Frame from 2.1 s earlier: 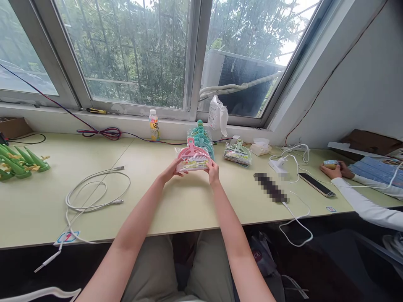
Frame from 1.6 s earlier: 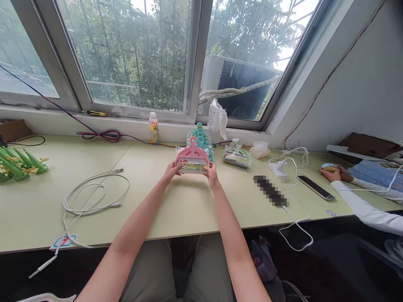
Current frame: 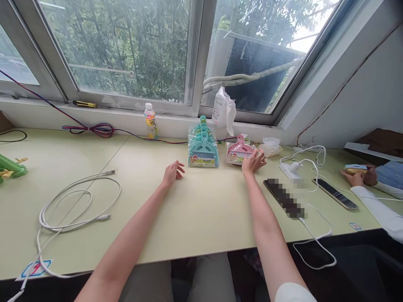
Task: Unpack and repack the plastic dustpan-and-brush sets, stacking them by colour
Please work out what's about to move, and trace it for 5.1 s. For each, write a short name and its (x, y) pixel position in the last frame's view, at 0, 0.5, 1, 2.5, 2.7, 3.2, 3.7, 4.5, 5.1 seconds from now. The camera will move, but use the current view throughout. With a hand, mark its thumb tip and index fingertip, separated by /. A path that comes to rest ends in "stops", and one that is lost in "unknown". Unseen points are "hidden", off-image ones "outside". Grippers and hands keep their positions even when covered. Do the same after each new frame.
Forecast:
pink dustpan-and-brush set in clear bag: (241, 151) (240, 158) (239, 157) (252, 160) stops
teal plastic dustpan: (203, 152) (203, 152) (203, 152) (203, 152) (195, 164) (190, 193) (192, 187) (214, 177) (202, 195)
teal hand brush with blue bristles: (203, 154) (203, 154) (203, 154) (203, 154) (200, 158) (196, 171) (190, 164) (209, 160) (197, 170)
colourful paper label card: (203, 162) (203, 162) (203, 162) (203, 162) (198, 166) (197, 182) (195, 174) (213, 173) (203, 185)
clear plastic bag: (203, 153) (203, 153) (203, 153) (203, 153) (200, 158) (196, 172) (188, 165) (157, 157) (155, 158)
left hand: (179, 159)/(184, 167) (180, 161)/(184, 168) (181, 161)/(184, 168) (181, 162)/(185, 169) (179, 162)/(182, 166) (187, 166)/(190, 166) (181, 163)/(182, 159) (155, 154)/(159, 157) (185, 164)/(187, 165)
right hand: (246, 154)/(252, 148) (219, 155)/(217, 157) (235, 169)/(231, 163) (219, 159)/(220, 157) (212, 161)/(212, 160) (212, 168)/(211, 165) (202, 169)/(203, 174) (217, 167)/(221, 164) (207, 170)/(211, 165)

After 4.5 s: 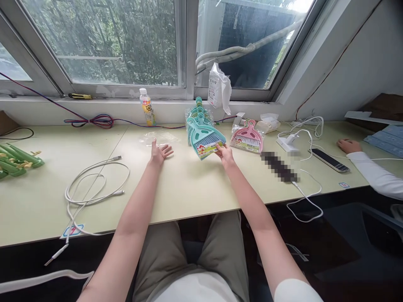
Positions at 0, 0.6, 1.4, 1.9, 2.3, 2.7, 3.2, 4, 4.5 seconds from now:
teal plastic dustpan: (206, 138) (195, 147) (203, 159) (185, 145) (188, 168) (207, 169) (212, 167) (211, 162) (211, 162)
teal hand brush with blue bristles: (207, 139) (196, 148) (204, 160) (246, 161) (240, 174) (227, 169) (212, 167) (212, 162) (211, 162)
colourful paper label card: (210, 148) (201, 158) (233, 162) stops
left hand: (155, 138)/(159, 141) (184, 144)/(187, 145) (197, 145)/(201, 144) (170, 136)/(173, 139) (172, 161)/(170, 168) (191, 167)/(188, 171) (191, 167)/(195, 160) (189, 163)/(199, 158) (188, 164)/(195, 162)
right hand: (215, 144)/(218, 142) (205, 147)/(208, 143) (202, 150)/(205, 150) (240, 149)/(244, 149) (237, 167)/(239, 165) (220, 159)/(222, 158) (206, 164)/(207, 164) (204, 158)/(204, 156) (204, 160)/(203, 159)

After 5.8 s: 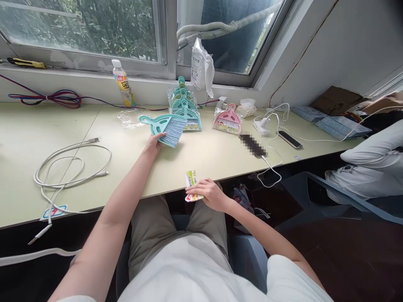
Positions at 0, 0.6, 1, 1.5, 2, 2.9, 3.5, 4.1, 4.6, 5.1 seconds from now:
teal plastic dustpan: (166, 128) (162, 128) (164, 131) (170, 127) (178, 122) (170, 132) (170, 130) (175, 123) stops
teal hand brush with blue bristles: (168, 129) (164, 131) (165, 132) (172, 129) (180, 123) (172, 132) (172, 131) (177, 124) stops
colourful paper label card: (192, 185) (170, 121) (171, 129) (178, 131) (185, 124) (177, 129) (177, 130) (181, 125) stops
clear plastic bag: (132, 120) (132, 120) (132, 120) (132, 120) (134, 118) (128, 125) (134, 114) (145, 106) (157, 106) (162, 109)
left hand: (167, 133)/(163, 125) (165, 129)/(165, 127) (167, 136)/(163, 130) (173, 139)/(168, 128) (157, 129)/(153, 116) (141, 132)/(142, 134) (144, 124)/(146, 120) (136, 117)/(130, 116) (168, 126)/(168, 118) (169, 127)/(173, 126)
right hand: (200, 191)/(185, 190) (168, 135)/(163, 126) (169, 138)/(164, 133) (180, 133)/(181, 129) (186, 128)/(189, 125) (178, 134)/(181, 130) (179, 132)/(181, 128) (182, 128)/(186, 126) stops

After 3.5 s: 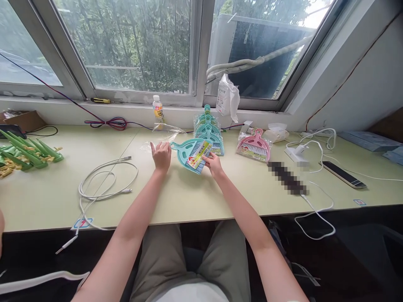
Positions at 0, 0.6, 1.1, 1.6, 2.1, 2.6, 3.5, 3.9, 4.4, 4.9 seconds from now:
teal plastic dustpan: (193, 154) (198, 147) (200, 146) (200, 147) (201, 146) (202, 146) (203, 145) (205, 145) stops
teal hand brush with blue bristles: (195, 154) (200, 148) (201, 146) (201, 147) (201, 146) (203, 146) (204, 146) (206, 146) stops
colourful paper label card: (199, 155) (203, 151) (206, 150) (205, 150) (206, 152) (208, 152) (208, 152) (209, 152) (212, 153) (213, 151)
clear plastic bag: (162, 139) (173, 132) (183, 134) (187, 136) (190, 140) (194, 141) (196, 141) (200, 140) (203, 144) (204, 144)
left hand: (170, 147)/(172, 142) (164, 140)/(160, 139) (190, 150)/(192, 142) (192, 151)/(195, 150) (196, 155)/(200, 154) (200, 159)/(194, 145) (201, 158)/(193, 144) (197, 150)/(199, 149) (205, 157)/(188, 141) (200, 161)/(207, 158)
right hand: (201, 156)/(204, 152) (204, 153)/(208, 150) (206, 152)/(210, 149) (206, 151)/(208, 149) (207, 152)/(213, 150) (209, 154)/(215, 151) (209, 153)/(215, 150) (211, 153)/(217, 149) (213, 152)/(219, 149) (210, 154)/(216, 151)

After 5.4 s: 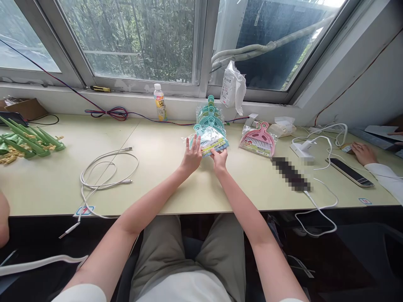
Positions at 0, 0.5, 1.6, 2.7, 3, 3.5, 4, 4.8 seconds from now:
teal plastic dustpan: (210, 138) (212, 138) (194, 136) (200, 138) (199, 135) (202, 137) (220, 149) (255, 141)
teal hand brush with blue bristles: (210, 139) (212, 139) (195, 137) (201, 139) (200, 137) (202, 139) (220, 151) (255, 143)
colourful paper label card: (214, 146) (216, 145) (198, 144) (201, 146) (200, 144) (201, 145) (220, 158) (252, 150)
clear plastic bag: (207, 138) (210, 138) (194, 138) (200, 140) (199, 137) (202, 138) (220, 149) (255, 141)
left hand: (204, 154)/(210, 147) (208, 160)/(212, 153) (188, 145)/(188, 140) (189, 149)/(192, 150) (192, 150)/(195, 150) (189, 146)/(194, 142) (199, 149)/(199, 145) (197, 155)/(199, 156)
right hand: (211, 148)/(218, 143) (215, 148)/(223, 144) (214, 144)/(212, 147) (215, 142)/(210, 137) (217, 142)/(216, 133) (215, 144)/(215, 142) (232, 156)/(235, 150) (264, 143)/(272, 138)

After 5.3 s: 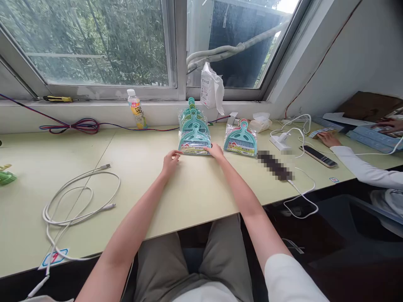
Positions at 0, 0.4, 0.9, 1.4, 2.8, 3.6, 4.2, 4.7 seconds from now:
teal plastic dustpan: (195, 140) (183, 147) (183, 148) (184, 145) (197, 148) (185, 157) (194, 163) (177, 166)
teal hand brush with blue bristles: (195, 143) (184, 150) (184, 150) (186, 147) (199, 150) (187, 160) (210, 167) (217, 169)
colourful paper label card: (195, 149) (184, 158) (183, 159) (190, 154) (200, 153) (218, 164) hidden hidden
clear plastic bag: (195, 141) (183, 148) (181, 149) (182, 146) (145, 148) stops
left hand: (179, 157)/(183, 155) (173, 147)/(175, 148) (173, 148)/(170, 149) (177, 152)/(174, 145) (157, 143)/(167, 146) (173, 149)/(174, 152) (182, 149)/(187, 152) (167, 155)/(162, 161)
right hand: (203, 148)/(208, 146) (196, 150)/(198, 147) (187, 160)/(187, 162) (190, 155)/(191, 158) (202, 150)/(204, 146) (215, 150)/(219, 149) (200, 148)/(203, 154) (214, 161)/(217, 160)

